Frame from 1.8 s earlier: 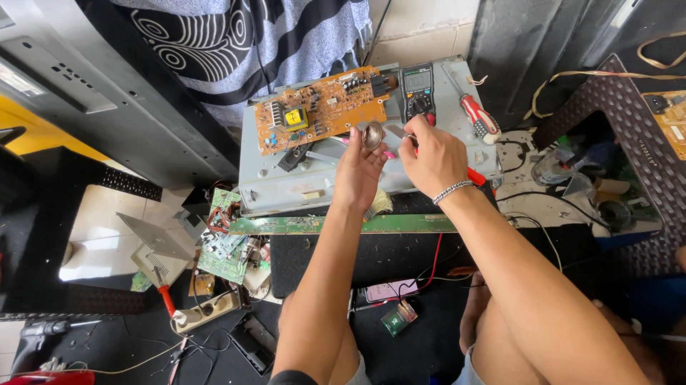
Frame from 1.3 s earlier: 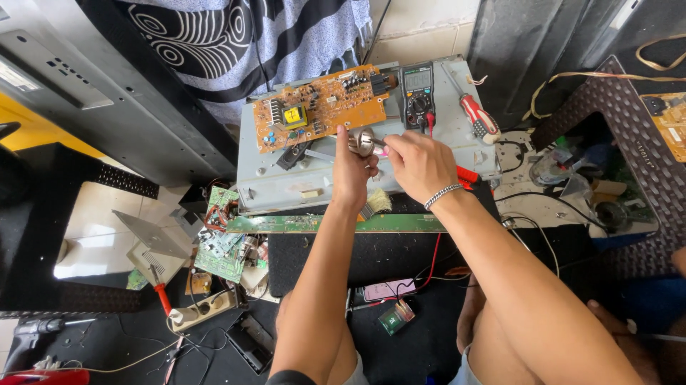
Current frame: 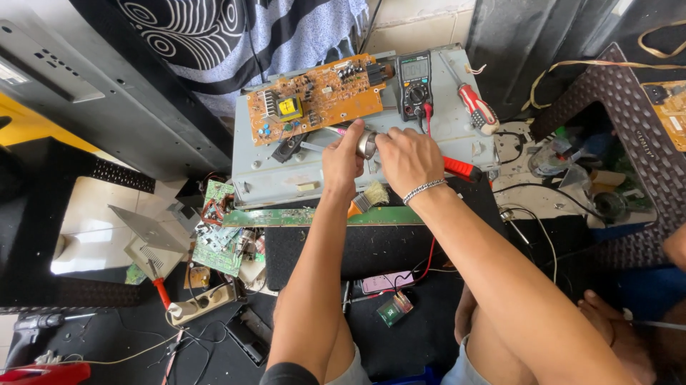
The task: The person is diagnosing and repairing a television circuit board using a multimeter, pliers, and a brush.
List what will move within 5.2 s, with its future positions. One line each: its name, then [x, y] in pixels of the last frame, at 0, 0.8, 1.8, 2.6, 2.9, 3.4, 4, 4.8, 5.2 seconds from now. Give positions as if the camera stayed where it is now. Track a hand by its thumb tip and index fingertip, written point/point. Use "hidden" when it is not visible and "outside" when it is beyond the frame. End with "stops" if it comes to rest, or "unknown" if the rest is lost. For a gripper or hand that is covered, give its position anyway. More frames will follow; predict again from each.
red utility knife: [431, 159] [433, 163] [403, 170] hidden hidden hidden hidden hidden hidden
right hand: [387, 145]/[387, 152] [395, 145]/[400, 153] [374, 160]/[369, 155] [376, 157]/[372, 154] [382, 151]/[376, 151] [381, 151]/[374, 156] [381, 153]/[371, 155] [381, 152]/[372, 153] [384, 154]/[379, 159]

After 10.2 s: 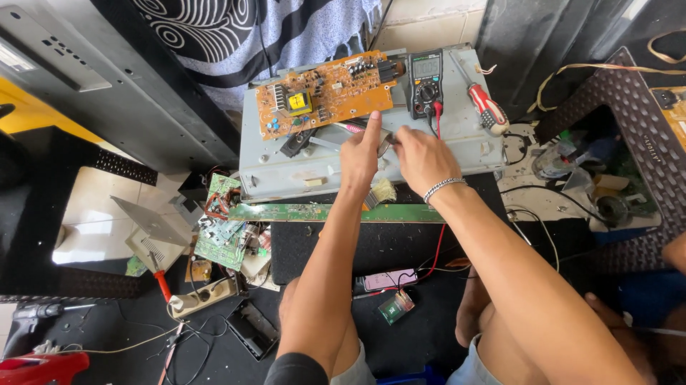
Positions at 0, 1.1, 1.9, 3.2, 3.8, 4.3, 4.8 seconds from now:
small round silver metal socket: [385, 142] [405, 146] [368, 145] [387, 133] [385, 133] [388, 139] [392, 139]
red utility knife: hidden [460, 125] [434, 141] [434, 153] [435, 159] [443, 165] [439, 165]
left hand: [377, 117]/[379, 141] [417, 160]/[403, 142] [351, 121]/[378, 129] [374, 114]/[389, 132] [372, 119]/[385, 138] [381, 120]/[389, 140] [392, 123]/[390, 151]
right hand: [401, 148]/[401, 149] [449, 121]/[447, 120] [416, 116]/[413, 111] [414, 141]/[417, 139] [411, 146]/[411, 143] [406, 149]/[404, 151] [408, 147]/[408, 150]

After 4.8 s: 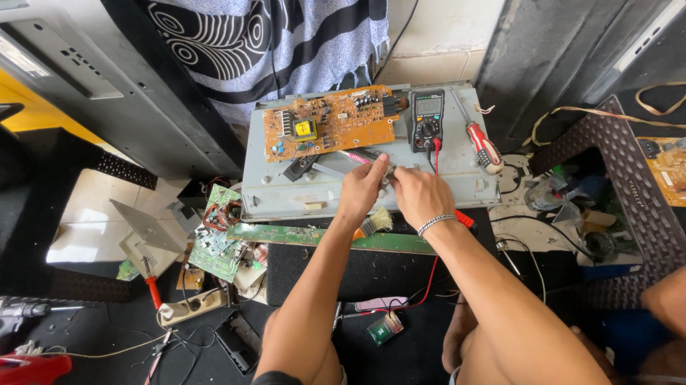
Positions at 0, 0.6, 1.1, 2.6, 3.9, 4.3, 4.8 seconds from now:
small round silver metal socket: [388, 172] [392, 174] [391, 172] [379, 156] [340, 259] stops
red utility knife: [431, 200] [435, 197] [432, 200] [430, 176] [408, 214] stops
left hand: [388, 158]/[385, 183] [393, 154]/[384, 183] [391, 153]/[381, 182] [388, 168]/[370, 144] [354, 266]/[333, 248] stops
right hand: [403, 180]/[403, 183] [404, 179]/[406, 182] [399, 180]/[404, 184] [415, 168]/[419, 168] [392, 211]/[392, 198] [394, 210]/[388, 200] [399, 177]/[393, 169]

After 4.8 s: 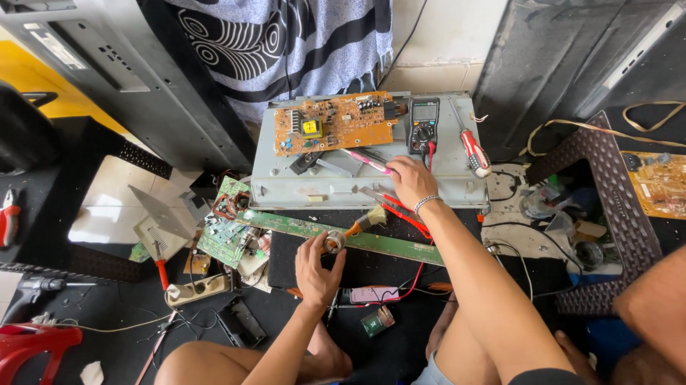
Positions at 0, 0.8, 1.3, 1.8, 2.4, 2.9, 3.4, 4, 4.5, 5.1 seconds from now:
small round silver metal socket: [333, 242] [333, 242] [335, 241] [334, 241] [335, 240] [339, 239] [339, 230] [346, 221] [342, 219] [337, 187]
thin metal tweezers: hidden [398, 157] [400, 159] [387, 179] [379, 185] [376, 180] hidden hidden hidden [369, 167]
left hand: [346, 249]/[326, 231] [343, 249]/[325, 231] [342, 251]/[327, 232] [342, 249]/[326, 231] [342, 249]/[326, 229] [345, 251]/[330, 228] [348, 241]/[331, 221] [355, 233]/[338, 212] [352, 230]/[333, 211] [344, 198]/[332, 174]
right hand: [392, 174]/[387, 167] [402, 159]/[406, 157] [392, 158]/[393, 149] [390, 162]/[390, 157] [376, 178]/[374, 175] [377, 172]/[376, 166] [384, 184]/[381, 180] [389, 176]/[383, 170] [387, 178]/[382, 174] [383, 178]/[381, 171]

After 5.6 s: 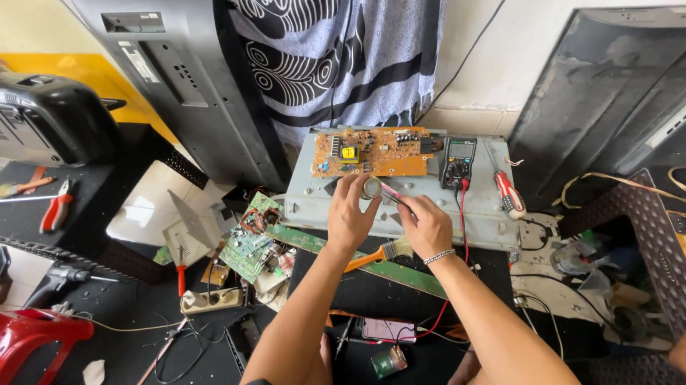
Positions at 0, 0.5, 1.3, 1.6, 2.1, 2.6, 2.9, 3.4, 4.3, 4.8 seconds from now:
small round silver metal socket: [371, 188] [375, 186] [379, 192] [380, 192] [291, 208] [288, 237] [288, 237] [289, 241] [291, 241] [295, 245]
thin metal tweezers: [394, 199] [395, 195] [396, 194] [397, 195] [434, 209] [451, 219] [449, 233] stops
left hand: [379, 193]/[367, 169] [383, 193]/[373, 172] [389, 194]/[386, 177] [386, 195]/[380, 179] [306, 207]/[288, 207] [299, 228]/[279, 237] [301, 228]/[281, 237] [302, 233]/[282, 241] [304, 235]/[287, 244] [311, 238]/[291, 244]
right hand: [398, 200]/[399, 195] [400, 202]/[399, 197] [396, 200]/[399, 199] [394, 202]/[396, 201] [437, 213]/[440, 213] [452, 223]/[456, 222] [452, 237]/[456, 235] stops

